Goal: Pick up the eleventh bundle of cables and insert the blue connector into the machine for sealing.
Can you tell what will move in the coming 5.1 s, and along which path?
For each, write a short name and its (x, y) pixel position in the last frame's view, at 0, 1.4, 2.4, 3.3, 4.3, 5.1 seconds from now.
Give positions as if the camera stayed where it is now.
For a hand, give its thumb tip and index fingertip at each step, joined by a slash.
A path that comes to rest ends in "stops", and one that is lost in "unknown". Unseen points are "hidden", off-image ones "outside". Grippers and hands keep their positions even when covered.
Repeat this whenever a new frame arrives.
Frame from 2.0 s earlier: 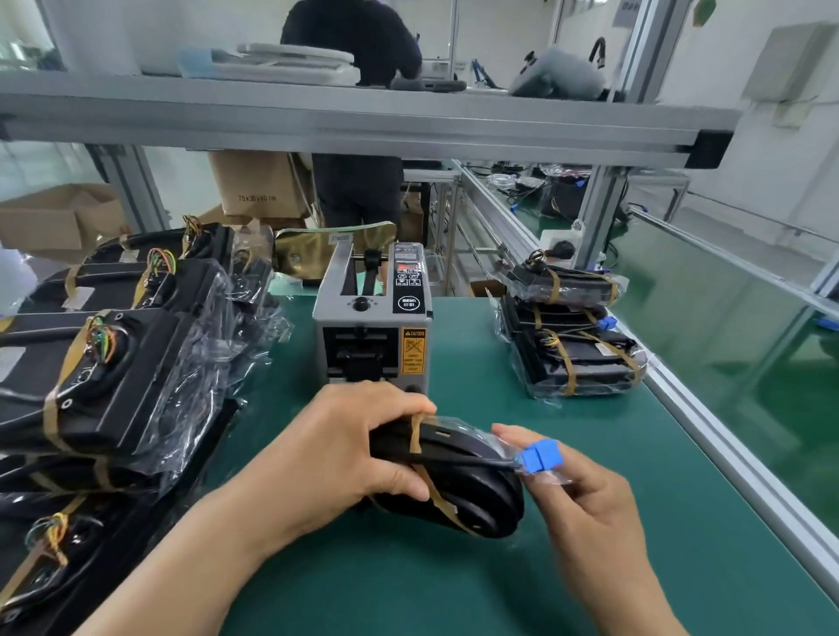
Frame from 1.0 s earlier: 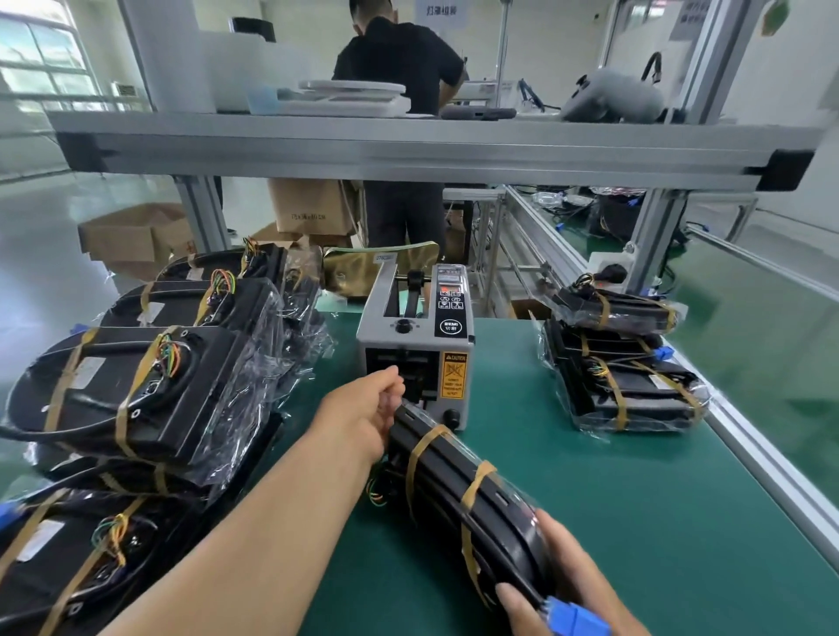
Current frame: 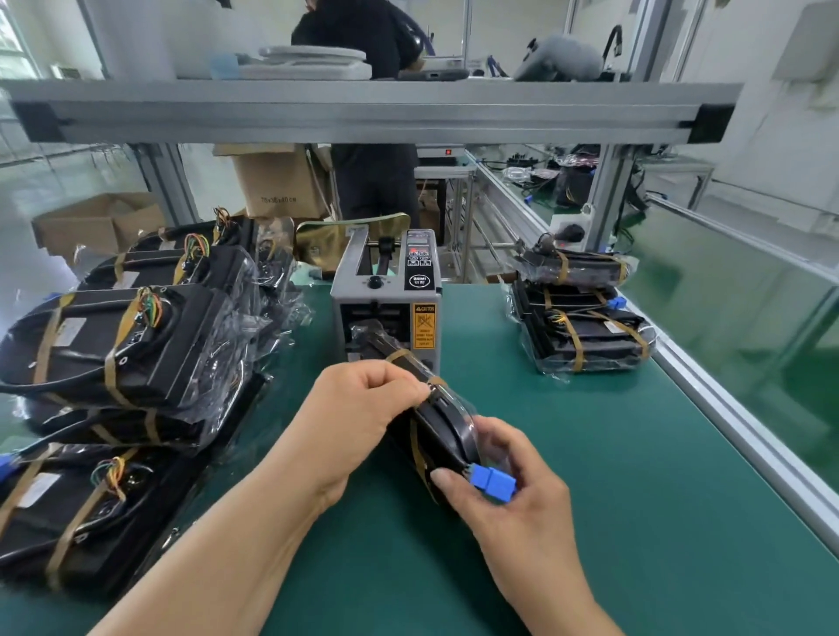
black unit with bundled cable and blue connector: (426, 417) (416, 433) (419, 432) (460, 418) (465, 421) (468, 422)
left hand: (425, 385)/(428, 403) (425, 404)/(421, 416) (442, 403)/(404, 389) (367, 331)/(373, 335) (431, 332)/(427, 342) (437, 332)/(431, 343)
right hand: (428, 488)/(456, 436) (422, 472)/(448, 441) (475, 476)/(455, 430) (438, 414)/(436, 380) stops

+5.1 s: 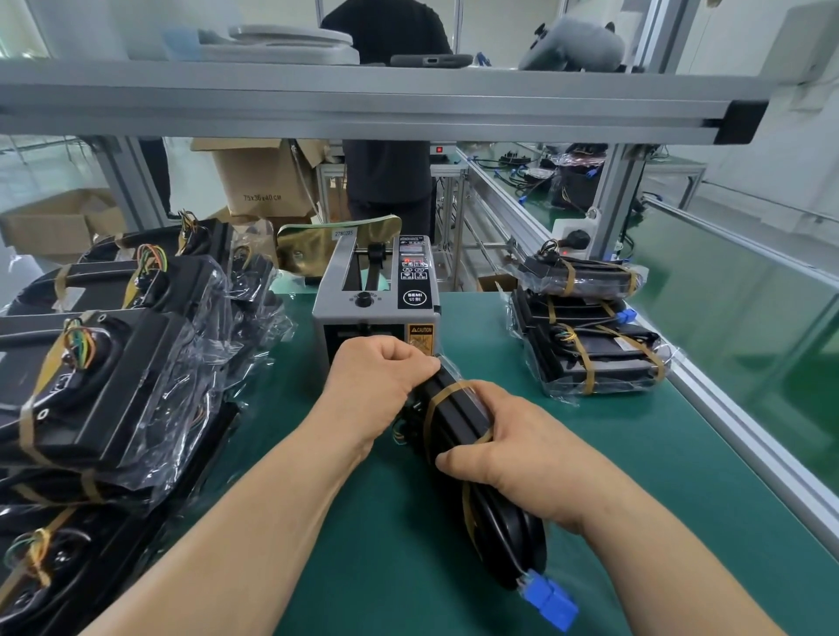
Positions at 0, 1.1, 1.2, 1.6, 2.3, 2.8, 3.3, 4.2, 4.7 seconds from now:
black unit with bundled cable and blue connector: (475, 469) (476, 468) (478, 467) (482, 471) (451, 421) (491, 429) (471, 428) (449, 445) (449, 446)
left hand: (436, 358)/(430, 374) (441, 368)/(432, 369) (434, 366)/(431, 370) (429, 363)/(432, 369) (444, 317)/(447, 319) (348, 340)/(359, 350) (367, 343)/(366, 354) (445, 348)/(443, 364) (444, 355)/(439, 370)
right hand: (438, 462)/(440, 413) (436, 464)/(437, 417) (438, 465)/(438, 415) (394, 423)/(428, 412) (466, 464)/(431, 371) (481, 436)/(490, 371) (449, 454)/(464, 396) (425, 465)/(437, 378) (421, 461)/(430, 380)

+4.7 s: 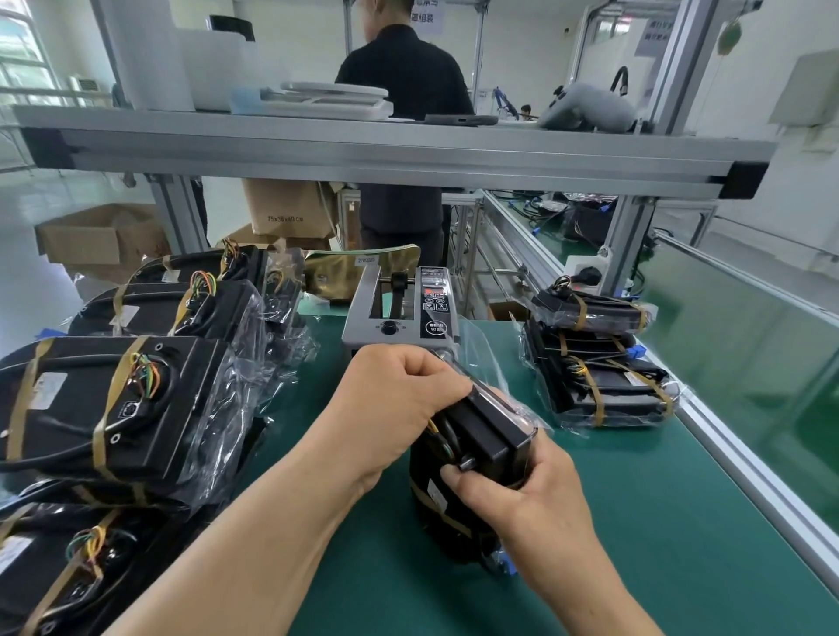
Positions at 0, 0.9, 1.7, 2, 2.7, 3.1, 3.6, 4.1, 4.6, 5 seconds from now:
black unit with bundled cable and blue connector: (469, 469) (465, 462) hidden hidden hidden (431, 452) (445, 469) (474, 478) (482, 462) (479, 471)
left hand: (466, 385)/(462, 399) (459, 366)/(444, 367) unknown

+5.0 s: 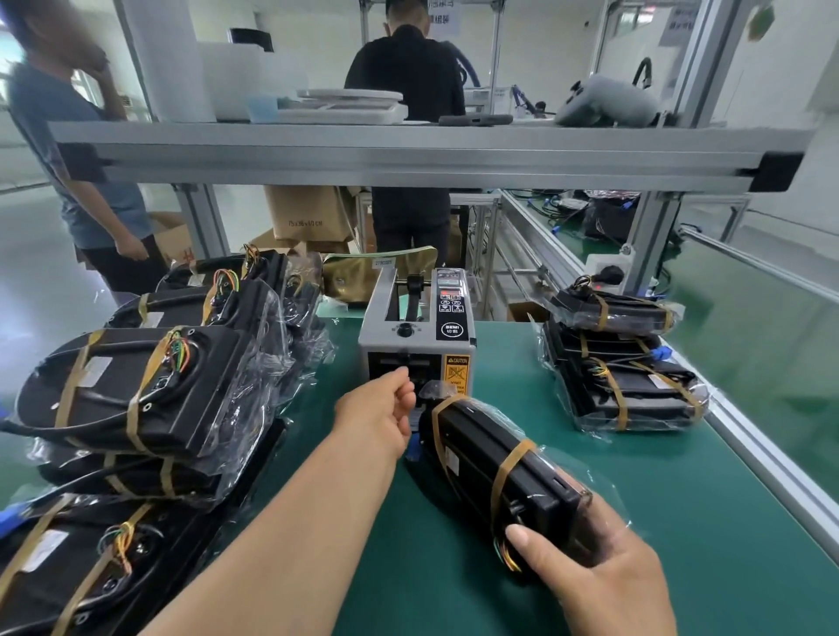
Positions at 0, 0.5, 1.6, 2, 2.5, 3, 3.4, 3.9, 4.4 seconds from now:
black unit with bundled cable and blue connector: (496, 475) (493, 482) (486, 474) (482, 475) (487, 476) (492, 475) (491, 477) (494, 484) (484, 490)
left hand: (411, 370)/(409, 378) (493, 441)/(482, 461) (502, 466)/(504, 483) (504, 467)/(507, 481) (512, 474)/(481, 452) (545, 506)/(493, 458) (427, 399)/(440, 371) (457, 401)/(463, 403) (447, 397)/(444, 411)
right hand: (500, 551)/(528, 478) (486, 555)/(510, 481) (465, 544)/(492, 461) (463, 538)/(489, 463) (464, 544)/(491, 471) (474, 548)/(505, 477) (487, 558)/(522, 481) (496, 578)/(530, 483) (503, 599)/(507, 495)

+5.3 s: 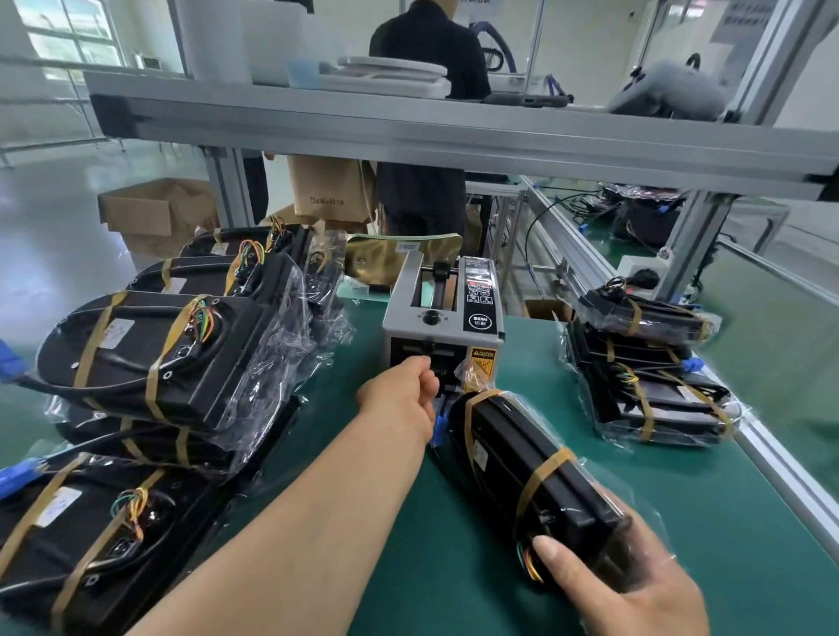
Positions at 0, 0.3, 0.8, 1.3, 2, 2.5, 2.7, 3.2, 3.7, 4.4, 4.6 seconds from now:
black unit with bundled cable and blue connector: (531, 479) (529, 483) (524, 485) (525, 483) (523, 486) hidden hidden hidden hidden (67, 499) (75, 506)
left hand: (432, 362)/(426, 365) (442, 364)/(432, 373) (497, 399)/(492, 409) (496, 402)/(494, 413) (493, 392)/(469, 388) unknown
right hand: (523, 559)/(564, 491) (519, 561)/(565, 490) (514, 565)/(565, 493) (512, 568)/(563, 491) (504, 574)/(565, 488) unknown

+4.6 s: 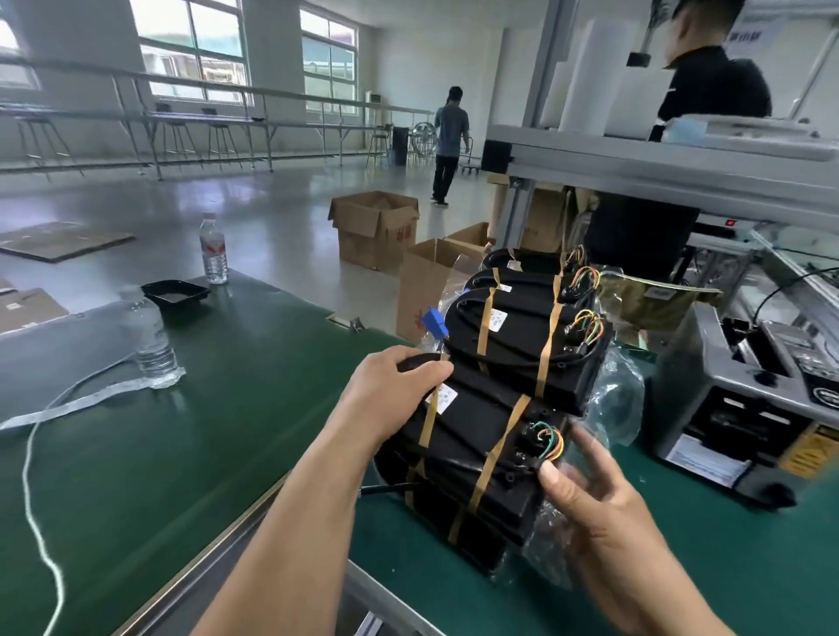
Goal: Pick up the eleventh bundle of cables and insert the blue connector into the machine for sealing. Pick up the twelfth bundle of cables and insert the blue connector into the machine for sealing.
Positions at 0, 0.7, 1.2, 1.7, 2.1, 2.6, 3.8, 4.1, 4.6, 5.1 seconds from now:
left hand: (449, 361)/(443, 360) (444, 365)/(434, 382) (448, 375)/(434, 391) (502, 330)/(486, 338) outside outside (812, 574)/(808, 546) outside outside outside
right hand: (532, 494)/(553, 416) (553, 490)/(560, 428) (544, 465)/(548, 436) (626, 483)/(626, 461) (826, 539)/(821, 522) outside outside outside outside outside

